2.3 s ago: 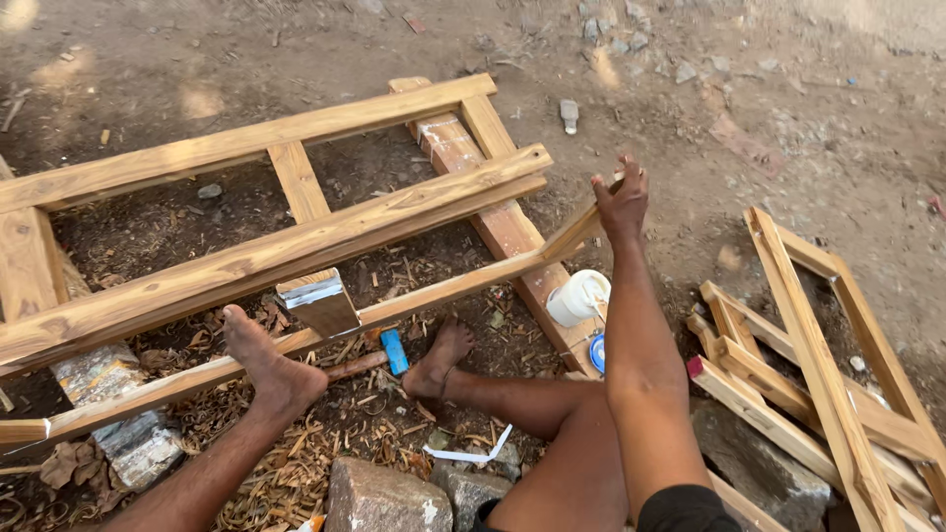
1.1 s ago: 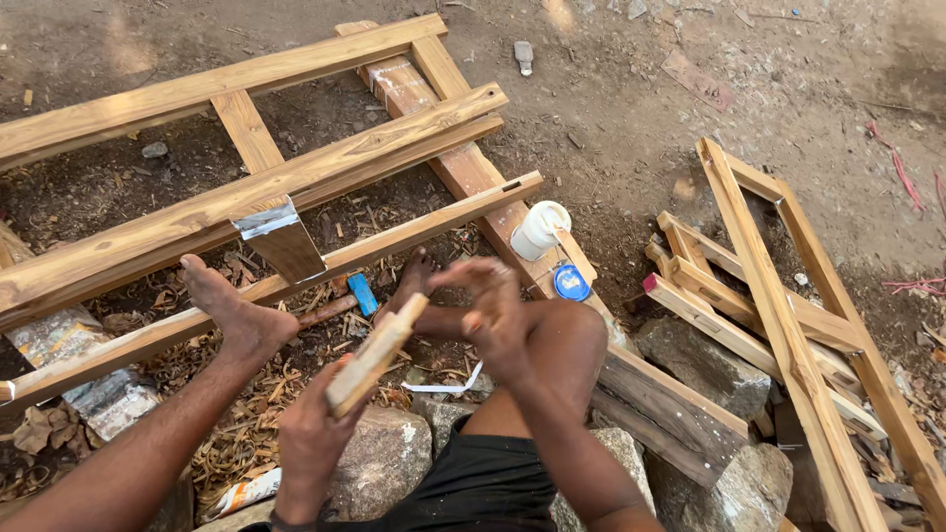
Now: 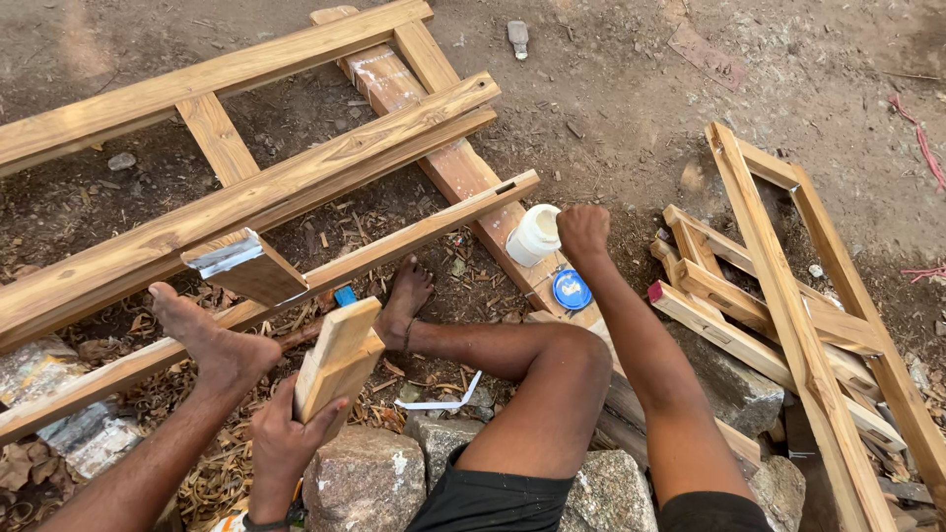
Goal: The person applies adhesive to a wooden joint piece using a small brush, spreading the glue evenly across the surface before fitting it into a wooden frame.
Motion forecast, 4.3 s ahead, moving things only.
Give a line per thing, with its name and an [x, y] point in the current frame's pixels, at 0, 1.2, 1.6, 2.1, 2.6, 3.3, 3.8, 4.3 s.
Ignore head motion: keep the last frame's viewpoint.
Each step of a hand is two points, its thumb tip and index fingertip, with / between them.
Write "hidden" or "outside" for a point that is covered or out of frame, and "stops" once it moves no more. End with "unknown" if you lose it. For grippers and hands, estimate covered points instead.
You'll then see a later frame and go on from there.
short wooden piece with tenon ends: [337, 362] [326, 375] [347, 379] [351, 398] [262, 443] [235, 459] [247, 447] [236, 444]
flat wooden glue spreader stick: hidden [563, 256] [567, 242] [663, 333] [519, 319] [455, 377] [496, 374] [481, 351]
left hand: [339, 401]/[305, 374] [331, 412]/[286, 384] [347, 424]/[310, 386] [352, 410]/[332, 352] [286, 419]/[268, 376] [255, 421]/[257, 394] [263, 414]/[275, 392] [246, 410]/[261, 384]
right hand: [575, 226]/[578, 233] [576, 269]/[572, 277] [576, 266]/[575, 259] [532, 320]/[523, 297] [526, 362]/[515, 331] [468, 422]/[452, 388] [507, 418]/[502, 382] [496, 391]/[480, 363]

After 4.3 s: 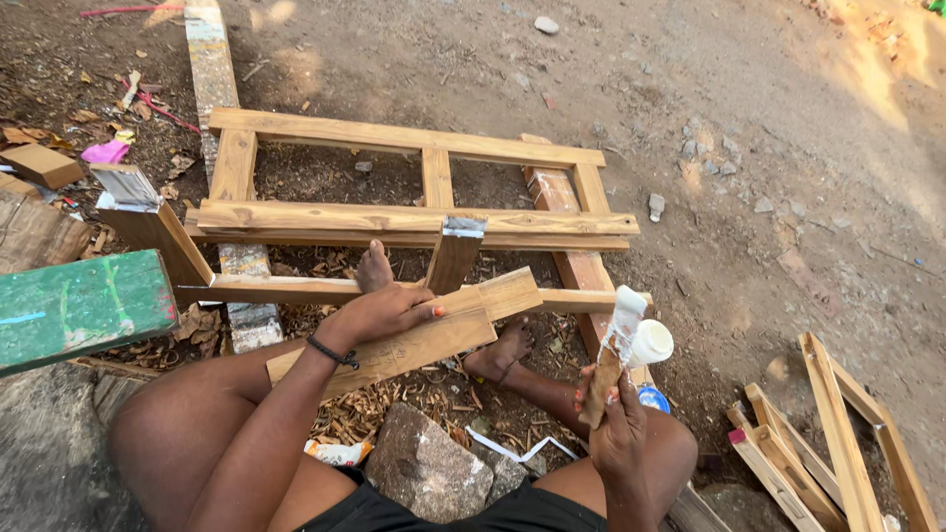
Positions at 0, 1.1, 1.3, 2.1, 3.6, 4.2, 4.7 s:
short wooden piece with tenon ends: [406, 338] [386, 337] [387, 330] [386, 344] [379, 342] stops
flat wooden glue spreader stick: [610, 356] [510, 342] [555, 354] [540, 310] [510, 332] [493, 335] [569, 329]
left hand: [439, 311]/[434, 309] [432, 305]/[417, 296] [427, 299]/[415, 279] [437, 315]/[413, 305] [430, 307]/[413, 284] [428, 310]/[410, 291] [424, 308]/[405, 298]
right hand: [613, 390]/[606, 365] [522, 390]/[527, 362] [545, 384]/[557, 361] [542, 334]/[547, 318] [513, 360]/[521, 337] [498, 360]/[503, 341] [556, 356]/[570, 339]

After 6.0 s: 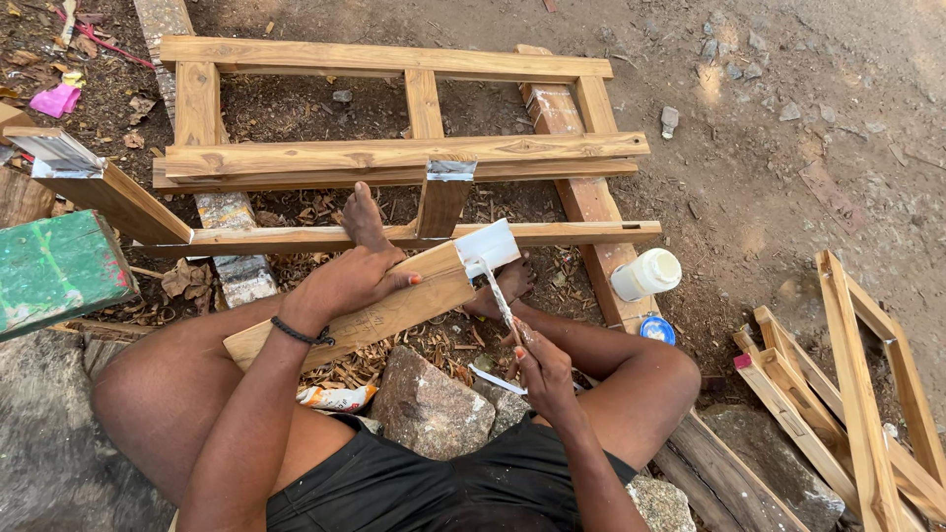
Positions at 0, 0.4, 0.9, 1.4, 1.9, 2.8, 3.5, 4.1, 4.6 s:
flat wooden glue spreader stick: [506, 312] [491, 320] [477, 295] [478, 294] [509, 315] [489, 348] [492, 345] [496, 349] [474, 394]
left hand: [415, 278]/[400, 265] [412, 277]/[398, 270] [414, 283]/[396, 271] [404, 269]/[392, 270] [404, 267]/[407, 280] [392, 262]/[398, 278] [397, 275]/[409, 288] [395, 277]/[406, 291] [392, 278]/[401, 279]
right hand: [518, 349]/[508, 327] [522, 357]/[507, 338] [497, 336]/[486, 320] [510, 345]/[495, 340] [534, 356]/[518, 344] [514, 393]/[512, 359] [512, 384]/[510, 351] [522, 392]/[517, 361] [524, 419]/[506, 398]

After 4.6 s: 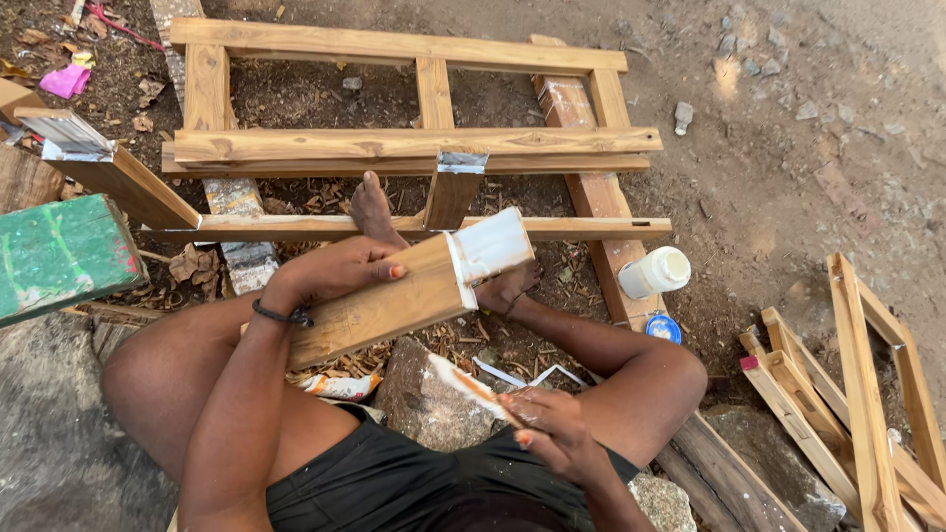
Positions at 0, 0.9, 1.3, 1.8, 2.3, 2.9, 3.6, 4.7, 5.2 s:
short wooden piece with tenon ends: [384, 299] [505, 407] [521, 411] [475, 376] [467, 365] [450, 355] [458, 358] [450, 356] [466, 352]
flat wooden glue spreader stick: [480, 393] [627, 299] [579, 318] [590, 293] [557, 306] [594, 319] [585, 292] [556, 298] [672, 276]
left hand: [402, 273]/[410, 274] [515, 366]/[517, 378] [553, 468]/[524, 370] [488, 381]/[485, 333] [477, 362]/[476, 317] [462, 360]/[456, 310] [473, 363]/[458, 312] [477, 362]/[445, 301] [455, 348]/[488, 321]
right hand: [529, 420]/[512, 399] [591, 350]/[574, 336] [570, 352]/[547, 338] [566, 334]/[584, 312] [555, 336]/[572, 319] [599, 356]/[617, 336] [603, 325]/[609, 307] [575, 324]/[582, 307] [647, 321]/[660, 297]

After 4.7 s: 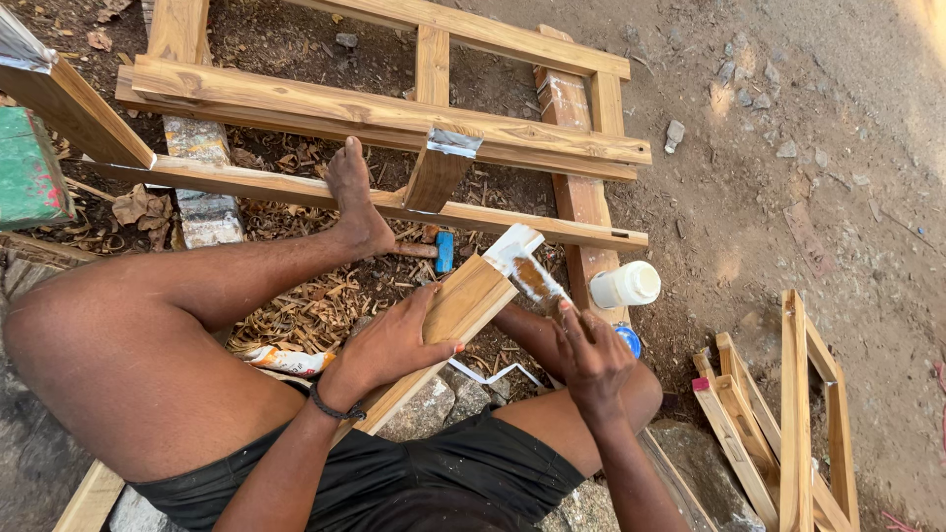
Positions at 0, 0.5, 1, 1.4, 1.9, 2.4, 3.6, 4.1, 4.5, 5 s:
short wooden piece with tenon ends: [429, 340] [448, 337] [465, 386] [445, 357] [421, 331] [428, 341] [413, 315] [406, 332] [269, 358] [237, 372]
flat wooden glue spreader stick: [544, 291] [667, 283] [599, 303] [613, 277] [673, 287] [647, 265] [671, 295] [658, 326] [691, 297] [524, 311]
left hand: [457, 349]/[429, 281] [438, 333]/[473, 308] [474, 373]/[466, 370] [439, 372]/[424, 337] [398, 329]/[398, 315] [403, 360]/[397, 340] [400, 315]/[394, 298] [403, 320]/[389, 309] [261, 355]/[246, 315] [249, 356]/[224, 339]
right hand: [560, 320]/[570, 304] [635, 325]/[651, 303] [582, 325]/[572, 316] [605, 294]/[598, 282] [690, 294]/[686, 307] [654, 273]/[653, 279] [680, 312]/[678, 311] [665, 325]/[653, 328] [683, 316]/[678, 318] [525, 356]/[521, 341]

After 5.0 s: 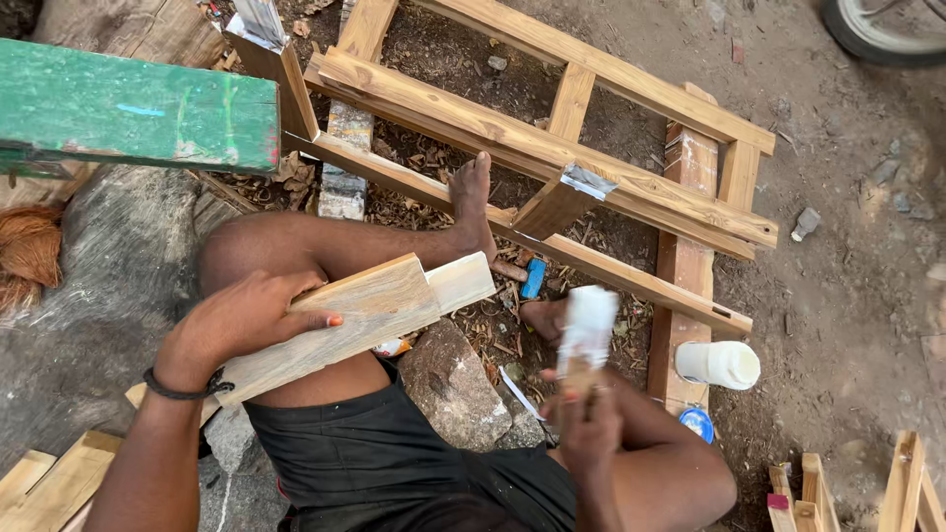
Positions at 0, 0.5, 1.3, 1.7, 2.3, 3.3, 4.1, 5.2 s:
flat wooden glue spreader stick: [582, 347] [463, 330] [462, 319] [540, 313] [477, 306] [474, 308] [490, 295] [530, 304]
left hand: [340, 317]/[321, 297] [337, 319]/[321, 297] [343, 324]/[327, 300] [347, 318]/[326, 293] [354, 318]/[330, 299] [359, 319]/[328, 296] [362, 317]/[328, 293] [358, 311]/[327, 290]
right hand: [573, 390]/[572, 375] [486, 379]/[483, 370] [479, 370]/[476, 347] [539, 368]/[533, 347] [484, 352]/[494, 328] [481, 343]/[488, 324] [488, 330]/[503, 315] [519, 335]/[536, 318]

